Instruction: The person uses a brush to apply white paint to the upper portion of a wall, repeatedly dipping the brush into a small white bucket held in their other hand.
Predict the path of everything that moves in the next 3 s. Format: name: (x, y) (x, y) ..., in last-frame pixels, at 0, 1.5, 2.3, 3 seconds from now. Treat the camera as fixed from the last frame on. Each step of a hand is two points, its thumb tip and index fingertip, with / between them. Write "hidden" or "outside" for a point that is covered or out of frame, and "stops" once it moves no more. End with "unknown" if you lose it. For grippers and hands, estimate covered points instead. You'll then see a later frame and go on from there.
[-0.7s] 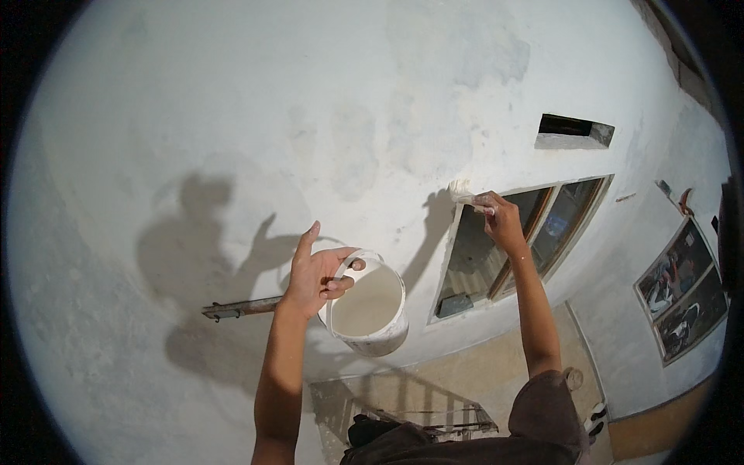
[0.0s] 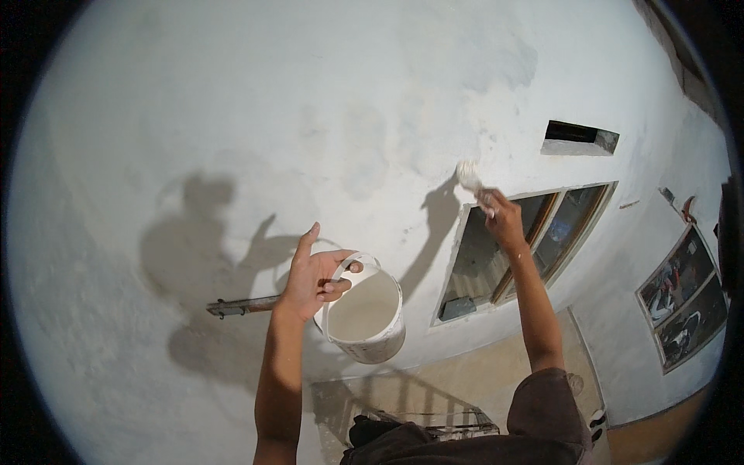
paintbrush with red-tipped handle: (474, 186) (362, 293) (393, 294) (433, 224)
right hand: (493, 209)/(481, 194) (371, 299)/(365, 297) (403, 292)/(399, 285) (467, 236)/(455, 233)

